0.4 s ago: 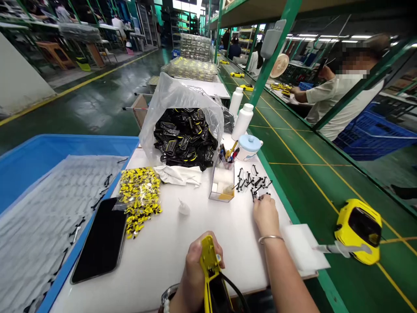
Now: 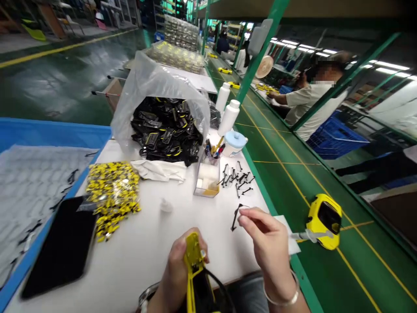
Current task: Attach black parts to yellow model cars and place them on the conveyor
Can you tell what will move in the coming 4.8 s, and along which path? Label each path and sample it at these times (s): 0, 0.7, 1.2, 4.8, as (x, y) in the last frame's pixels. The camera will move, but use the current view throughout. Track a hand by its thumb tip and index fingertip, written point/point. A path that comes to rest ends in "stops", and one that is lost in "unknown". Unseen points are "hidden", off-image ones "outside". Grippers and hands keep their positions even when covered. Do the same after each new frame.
yellow model car: (201, 287) (207, 303) (205, 305) outside
thin black plastic strut: (236, 217) (209, 243) (203, 242) hidden
left hand: (186, 233)/(202, 252) (191, 237)/(197, 253) (199, 260)/(194, 258) (218, 295)/(223, 278)
right hand: (241, 217)/(240, 214) (212, 257)/(219, 264) (206, 259)/(216, 270) (232, 278)/(231, 263)

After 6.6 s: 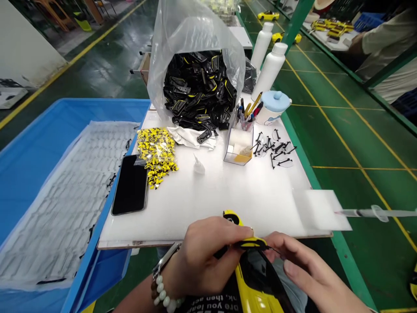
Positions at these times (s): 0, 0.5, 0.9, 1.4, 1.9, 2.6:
yellow model car: (254, 274) (255, 280) (263, 276) (260, 280) (299, 265) (394, 229)
left hand: (240, 247)/(260, 238) outside/(267, 302) outside outside unknown
right hand: (282, 257)/(268, 252) (280, 255)/(273, 280) (268, 254)/(268, 268) (261, 241)/(264, 264) (373, 300)/(309, 229) unknown

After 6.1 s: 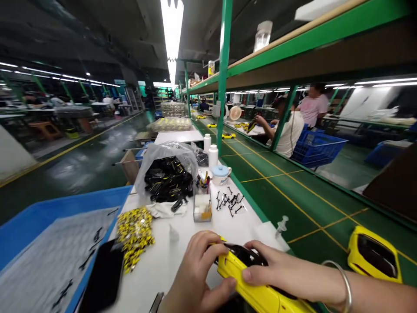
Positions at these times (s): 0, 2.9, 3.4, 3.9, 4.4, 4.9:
yellow model car: (257, 280) (225, 158) stops
yellow model car: (374, 255) hidden hidden hidden outside outside
tiny yellow side mirror: hidden hidden hidden (171, 260) (184, 272) (188, 267)

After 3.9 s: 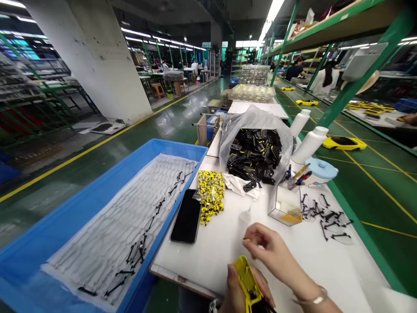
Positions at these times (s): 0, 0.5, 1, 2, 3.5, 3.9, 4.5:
tiny yellow side mirror: (246, 240) (272, 274) (278, 272) hidden hidden hidden hidden
white needle-tip glue bottle: hidden hidden hidden hidden outside outside (404, 304)
right hand: (242, 241)/(245, 242) (271, 280)/(275, 276) (279, 283)/(282, 268) (277, 254)/(283, 252) outside outside (410, 308)/outside

